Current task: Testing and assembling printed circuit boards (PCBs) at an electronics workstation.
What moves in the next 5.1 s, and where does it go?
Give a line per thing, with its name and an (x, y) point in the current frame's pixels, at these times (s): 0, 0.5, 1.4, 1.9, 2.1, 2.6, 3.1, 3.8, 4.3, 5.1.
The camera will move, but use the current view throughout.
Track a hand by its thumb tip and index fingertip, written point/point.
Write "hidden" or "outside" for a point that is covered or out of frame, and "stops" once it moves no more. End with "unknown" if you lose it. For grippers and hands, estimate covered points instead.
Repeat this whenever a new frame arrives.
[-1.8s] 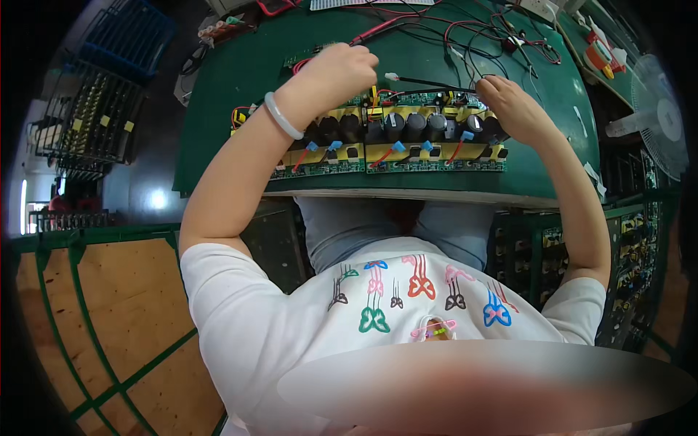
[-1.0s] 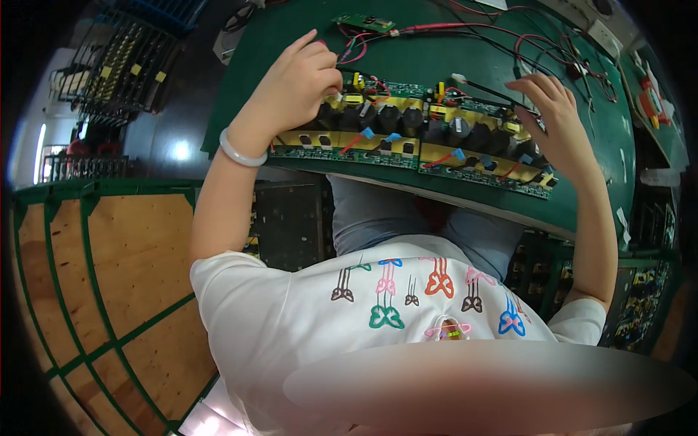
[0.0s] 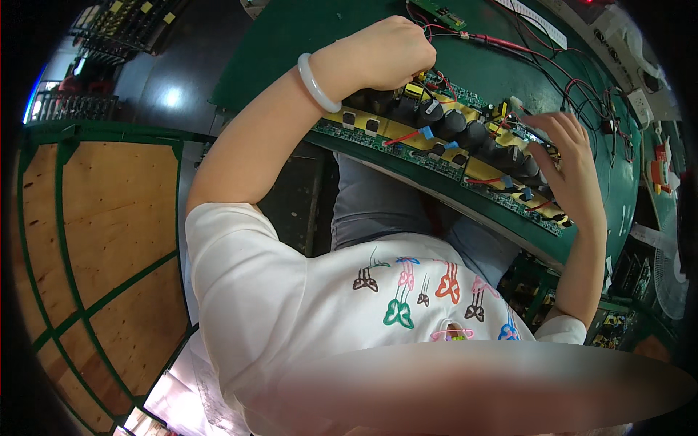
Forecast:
pink wire harness with white plug: (425, 33) (432, 26) (386, 38) stops
test cable with white connector: hidden hidden (575, 150) (562, 158) (579, 145) (556, 82) (532, 83) (517, 83) (520, 78) (548, 93)
left hand: (408, 70)/(407, 67) (392, 64)/(385, 55) (493, 61)/(502, 70) (517, 92)/(508, 79) (511, 84)/(505, 71) (515, 89)/(512, 91) (508, 89)/(510, 89) (502, 74)/(495, 99) (500, 79)/(503, 80) (444, 142)/(462, 140)
right hand: (537, 141)/(532, 121) (405, 58)/(401, 38) (583, 141)/(577, 130) (580, 153)/(583, 147) (592, 148)/(595, 144) (567, 91)/(563, 76) (539, 82)/(535, 68) (527, 88)/(523, 73) (530, 86)/(525, 70) (598, 116)/(603, 112)

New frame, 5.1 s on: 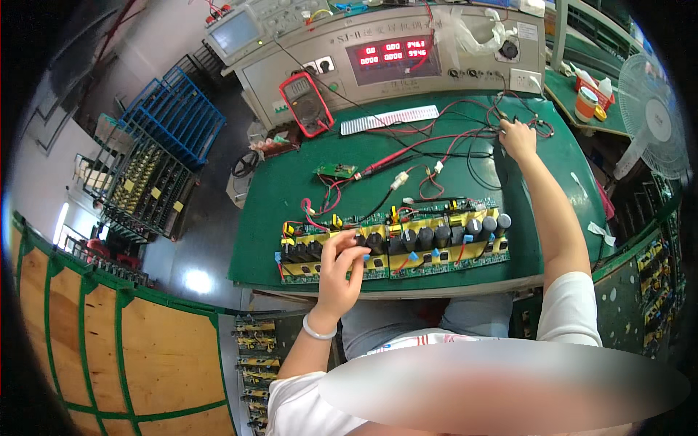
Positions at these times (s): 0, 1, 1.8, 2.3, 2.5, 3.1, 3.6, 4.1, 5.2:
oscilloscope probe with yellow ground lead: hidden (528, 171) (431, 244) (391, 289) (391, 289) (391, 291) (390, 293) (397, 295) (403, 293)
left hand: (361, 257)/(367, 250) (459, 282)/(460, 232) (349, 312)/(361, 305) (346, 287)/(342, 283) (348, 288)/(345, 282) (349, 287)/(347, 282) (346, 285)/(348, 282) stops
right hand: (503, 134)/(504, 127) (533, 191)/(524, 177) (408, 266)/(408, 252) (380, 287)/(378, 276) (380, 289)/(379, 278) (380, 289)/(378, 279) (380, 291)/(378, 282) (385, 290)/(383, 281) (395, 291)/(392, 280)

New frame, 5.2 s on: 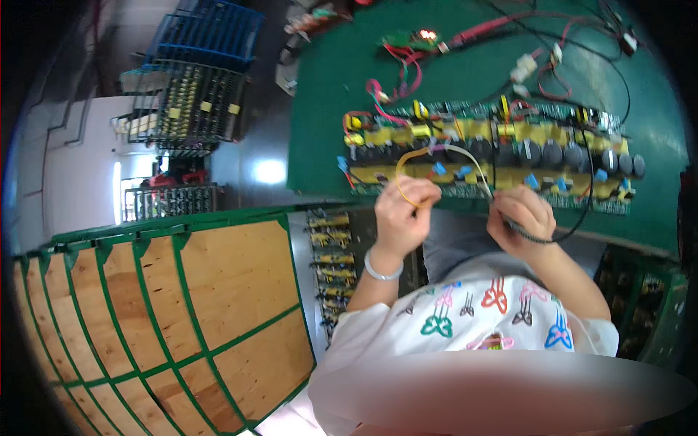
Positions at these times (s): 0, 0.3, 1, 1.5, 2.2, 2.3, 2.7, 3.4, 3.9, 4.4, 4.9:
oscilloscope probe with yellow ground lead: (506, 221) (505, 217) (527, 100) (504, 86) (507, 81) (507, 81) (493, 81) (485, 89) (491, 89) (486, 88) (644, 74)
left hand: (432, 194)/(434, 195) (436, 195)/(437, 195) (433, 195)/(437, 195) (434, 196)/(438, 196) (434, 196)/(438, 196) (435, 195)/(438, 196) (435, 196)/(438, 196) (434, 196)/(438, 197) (434, 195)/(440, 196) (438, 195)/(441, 195) (507, 203)/(517, 196)
right hand: (494, 214)/(496, 204) (492, 214)/(496, 205) (511, 108)/(517, 102) (492, 99)/(499, 96) (493, 96)/(502, 96) (495, 97)/(502, 95) (477, 96)/(484, 92) (474, 97)/(480, 97) (476, 100)/(483, 99) (475, 100)/(480, 97) (624, 58)/(618, 57)

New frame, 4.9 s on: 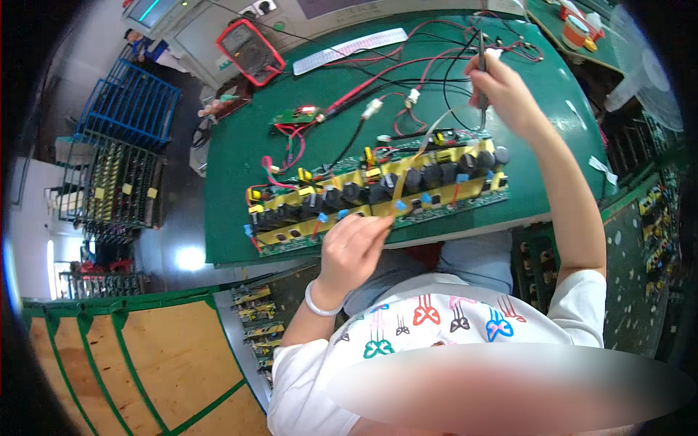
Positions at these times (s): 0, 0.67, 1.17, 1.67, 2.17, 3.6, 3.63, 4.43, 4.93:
circuit board with capacitors and yellow heatsinks: (310, 205) (310, 205) (310, 205) (315, 206) (353, 198) (374, 195) stops
circuit board with capacitors and yellow heatsinks: (436, 177) (436, 177) (436, 177) (429, 179) (486, 165) (496, 164) stops
pink wire harness with white plug: (272, 168) (272, 168) (272, 168) (272, 168) (272, 168) (318, 152) (311, 156) (287, 156) (288, 154)
oscilloscope probe with yellow ground lead: (482, 76) (505, 66) stops
left hand: (385, 229)/(389, 220) (460, 242)/(484, 229) (258, 230)/(241, 217) (265, 223)/(253, 212) (303, 212)/(289, 201) (318, 159)/(328, 151) (303, 161)/(311, 154) (298, 193)/(292, 192) (301, 193)/(295, 191)
right hand: (471, 72)/(468, 74) (478, 58)/(489, 44) (482, 55)/(484, 35) (473, 177)/(460, 166) (533, 166)/(521, 156) (390, 151)/(385, 141) (390, 151)/(385, 141) (397, 147)/(389, 140) (400, 147)/(393, 140)

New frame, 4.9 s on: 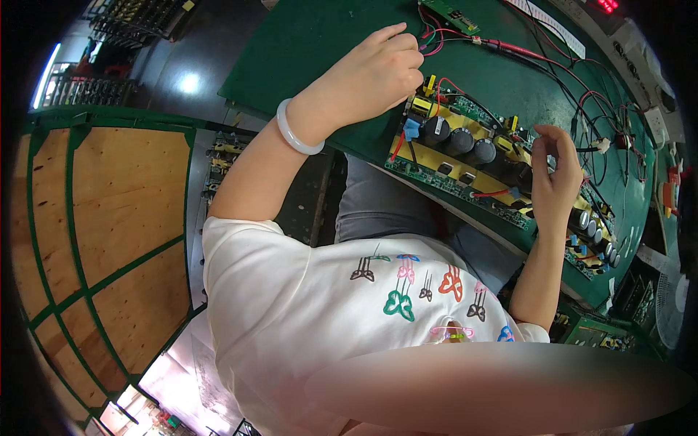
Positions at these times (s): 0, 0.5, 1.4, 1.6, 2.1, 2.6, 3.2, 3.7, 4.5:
pink wire harness with white plug: (431, 41) (430, 46) (396, 45) stops
test cable with white connector: (604, 144) (604, 144) (599, 160) (598, 148) (624, 133) (559, 127) (553, 125) (549, 129) (556, 114)
left hand: (408, 88)/(403, 81) (409, 94)/(407, 87) (493, 88)/(500, 88) (514, 77)/(528, 74) (538, 94)/(544, 87) (533, 120)/(539, 108) (530, 121)/(537, 112) (530, 122)/(533, 116) (444, 124)/(459, 122)
right hand: (539, 141)/(540, 131) (563, 150)/(564, 138) (599, 158)/(603, 150) (599, 154)/(600, 147) (613, 130)/(624, 111) (564, 136)/(566, 119) (564, 134)/(561, 118) (554, 140)/(558, 124) (620, 141)/(627, 133)

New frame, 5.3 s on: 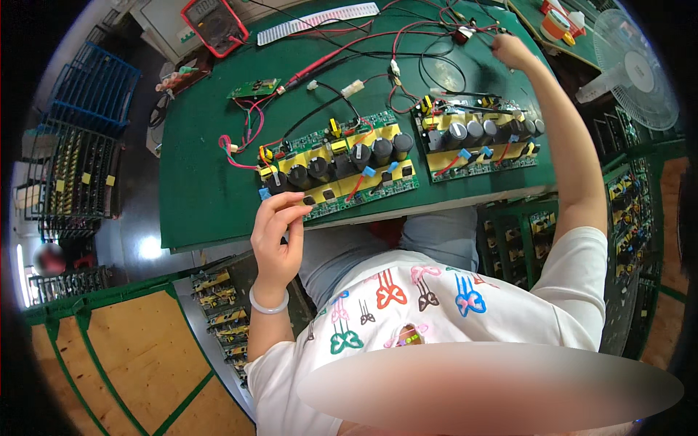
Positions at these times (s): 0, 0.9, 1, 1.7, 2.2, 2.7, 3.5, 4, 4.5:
oscilloscope probe with yellow ground lead: (501, 35) (444, 50) (434, 63) (407, 186) (364, 223) (363, 222) (361, 228) (357, 227) (379, 219)
left hand: (298, 213)/(305, 206) (404, 265)/(423, 259) (365, 263)/(382, 257) (306, 255)/(305, 242) (305, 238)/(295, 232) (306, 230)/(297, 224) (302, 225)/(299, 220) stops
right hand: (493, 51)/(494, 45) (438, 32)/(416, 32) (429, 36)/(412, 37) (369, 203)/(373, 188) (348, 224)/(343, 216) (347, 225)/(342, 216) (346, 228)/(339, 219) (344, 230)/(339, 221) (360, 219)/(363, 210)

